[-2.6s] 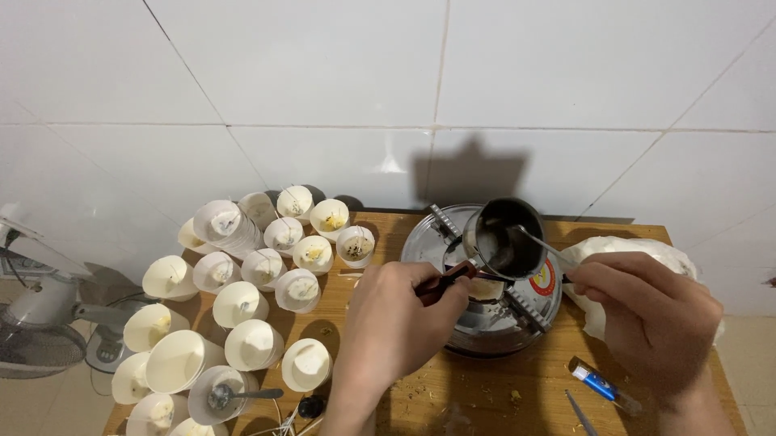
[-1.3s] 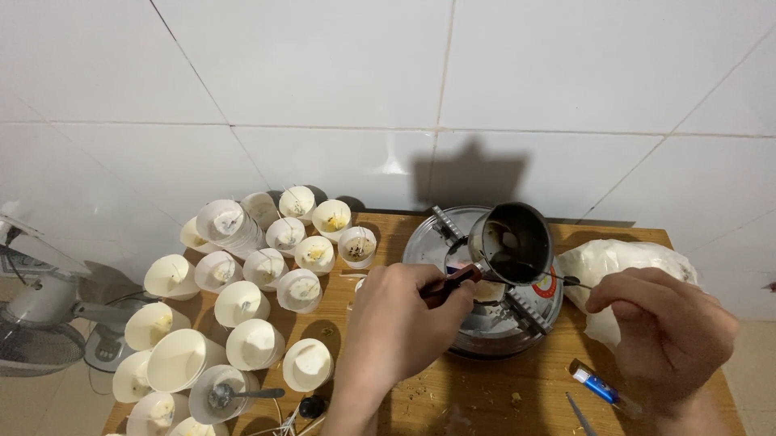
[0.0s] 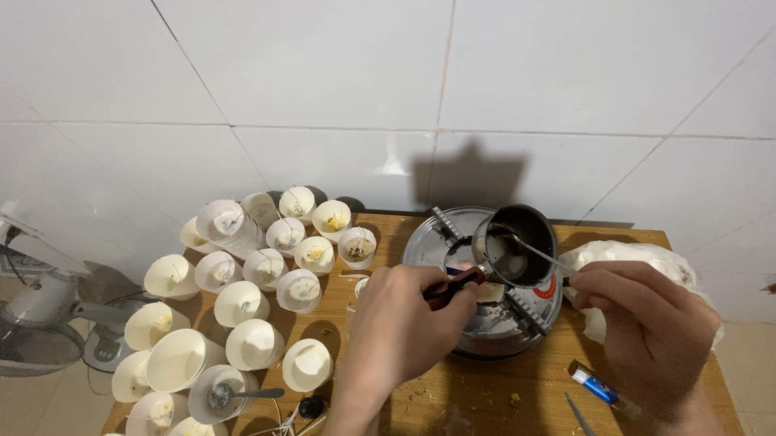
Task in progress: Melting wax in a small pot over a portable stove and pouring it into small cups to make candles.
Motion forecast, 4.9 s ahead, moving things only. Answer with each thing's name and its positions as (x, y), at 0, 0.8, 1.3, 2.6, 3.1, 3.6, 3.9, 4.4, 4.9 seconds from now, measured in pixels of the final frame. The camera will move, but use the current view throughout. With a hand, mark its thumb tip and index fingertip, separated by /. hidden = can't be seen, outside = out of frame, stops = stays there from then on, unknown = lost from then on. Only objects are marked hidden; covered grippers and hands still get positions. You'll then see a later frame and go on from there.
long metal stirring spoon: (546, 257) (556, 245) (572, 255) (575, 247) (560, 236) (594, 239) (574, 240) (576, 219) (568, 240)
left hand: (472, 288)/(439, 324) (470, 288)/(432, 324) (467, 296)/(425, 323) (474, 296)/(435, 318) (472, 290)/(442, 312) (466, 292)/(439, 313) (469, 285)/(448, 296) (463, 280)/(455, 292) (470, 283)/(459, 289)
right hand: (602, 277)/(577, 286) (614, 275)/(594, 278) (623, 267)/(602, 272) (629, 244)/(606, 252) (614, 210)/(597, 224) (665, 237)/(633, 243) (631, 218)/(605, 234) (638, 207)/(607, 211) (627, 225)/(597, 240)

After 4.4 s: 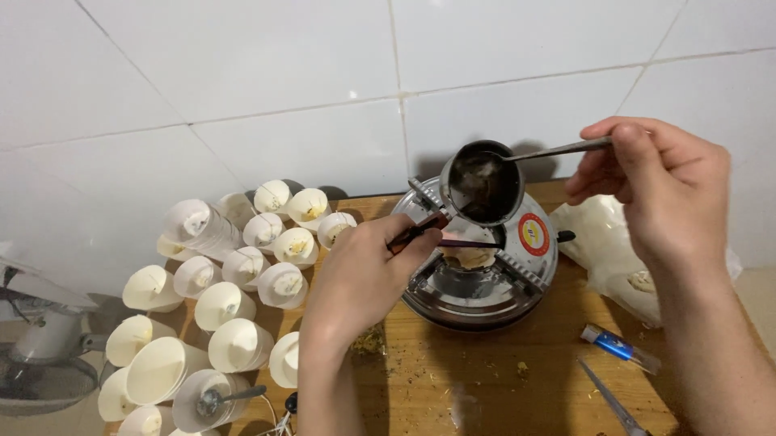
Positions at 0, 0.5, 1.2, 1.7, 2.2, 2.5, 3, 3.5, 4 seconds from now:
small steel pot with wooden handle: (483, 184) (484, 181) (483, 195) (469, 180) (464, 188) (469, 193) (469, 187) (474, 193) (479, 192)
long metal stirring spoon: (552, 151) (547, 177) (554, 166) (527, 182) (530, 174) (537, 174) (527, 176) (538, 185) (540, 181)
left hand: (433, 235)/(429, 252) (441, 236)/(433, 248) (435, 237)/(428, 263) (429, 233)/(409, 268) (428, 229)/(384, 267) (430, 233)/(387, 270) (430, 232)/(391, 270) (430, 238)/(404, 271) (432, 236)/(416, 266)
right hand: (617, 122)/(585, 136) (608, 146)/(579, 171) (625, 136)/(595, 159) (580, 149)/(564, 168) (597, 136)/(575, 157) (609, 160)/(584, 171) (588, 141)/(570, 159) (597, 167)/(569, 186) (612, 148)/(588, 168)

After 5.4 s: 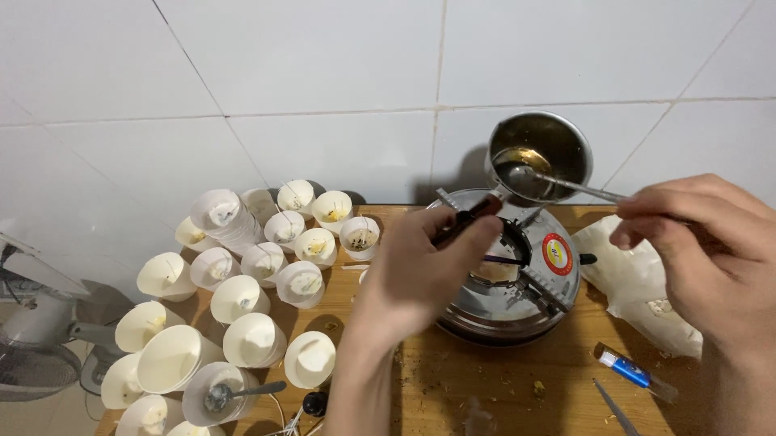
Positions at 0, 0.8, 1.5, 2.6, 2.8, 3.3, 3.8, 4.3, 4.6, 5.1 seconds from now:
small steel pot with wooden handle: (538, 159) (479, 125) (502, 130) (512, 136) (512, 143) (539, 131) (544, 139) (545, 139) (546, 144) (554, 147)
long metal stirring spoon: (582, 189) (546, 103) (557, 59) (556, 124) (581, 141) (636, 120) (627, 136) (648, 142) (622, 145) (632, 138)
left hand: (492, 224)/(475, 257) (449, 207)/(434, 261) (454, 221)/(421, 224) (447, 188)/(426, 212) (448, 192)/(433, 218) (482, 201)/(457, 213) (488, 205)/(464, 215) (490, 206)/(464, 215) (492, 208)/(465, 220) (497, 210)/(470, 220)
right hand: (645, 205)/(621, 211) (582, 57)/(558, 94) outside/(576, 36) (608, 107)/(584, 116) (620, 126)/(601, 136) (728, 111)/(699, 102) (732, 113)/(701, 119) outside/(728, 135) (722, 130)/(695, 137) (703, 122)/(668, 127)

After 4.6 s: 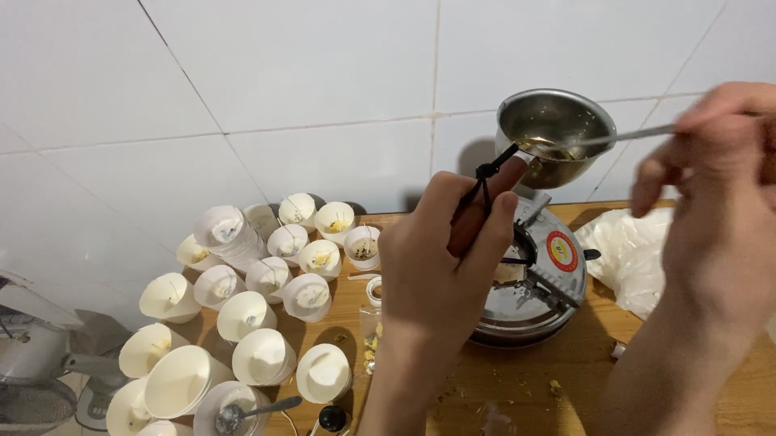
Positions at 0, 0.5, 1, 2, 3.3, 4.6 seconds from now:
small steel pot with wooden handle: (555, 137) (564, 139) (569, 145) stops
long metal stirring spoon: (624, 136) (634, 128) (636, 131) (672, 146) (648, 143) (635, 148)
left hand: (506, 202)/(478, 216) (511, 204)/(484, 216) (516, 207)/(488, 223) (521, 209)/(489, 228) (513, 210)/(483, 230) (510, 208)/(478, 228)
right hand: (723, 114)/(694, 125) (704, 108)/(669, 115) (709, 107)/(680, 112) (771, 114)/(737, 114) (751, 120)/(711, 121) (720, 125)/(685, 131)

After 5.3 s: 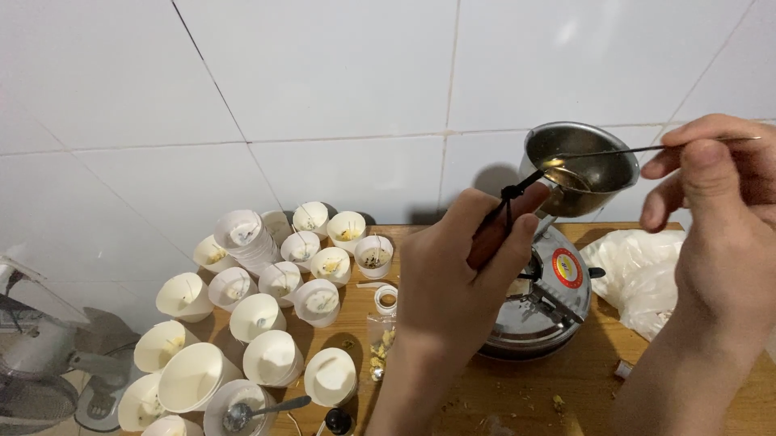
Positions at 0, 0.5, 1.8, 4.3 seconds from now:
small steel pot with wooden handle: (580, 167) (574, 165) (469, 383) (444, 426)
long metal stirring spoon: (637, 149) (635, 150) (493, 335) outside
left hand: (524, 222)/(492, 240) (520, 220)/(489, 237) outside outside
right hand: (706, 138)/(681, 142) (708, 140)/(677, 143) (502, 307)/(497, 302) (423, 322)/(410, 275)

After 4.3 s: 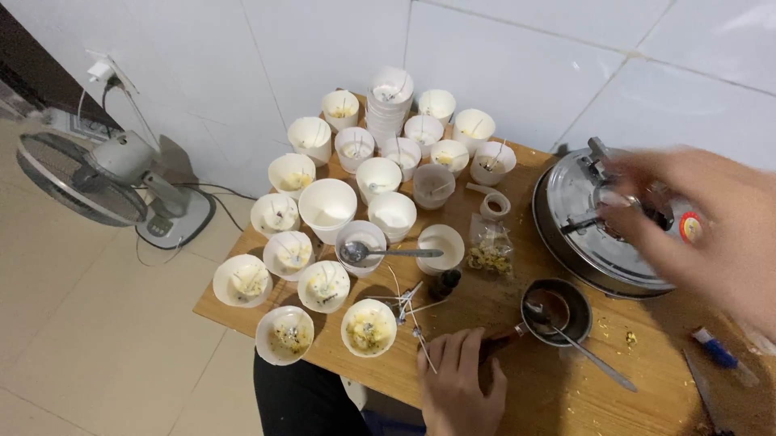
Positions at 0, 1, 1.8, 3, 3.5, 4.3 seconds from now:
white paper cup: (440, 248) (455, 209) (389, 193) (329, 194) (423, 204) (443, 199)
short stack of white paper cups: (392, 216) (392, 216) (392, 216) (327, 214) (423, 219) (439, 217)
left hand: (494, 362)/(482, 332) (488, 359)/(470, 327) (484, 357)/(472, 336) (481, 360)/(470, 337) (483, 360)/(474, 338) (380, 229)/(413, 232)
right hand: (611, 207)/(609, 163) (464, 195)/(476, 207) (402, 191)/(415, 203) (366, 183)/(370, 170) (448, 187)/(454, 186) (467, 195)/(485, 205)

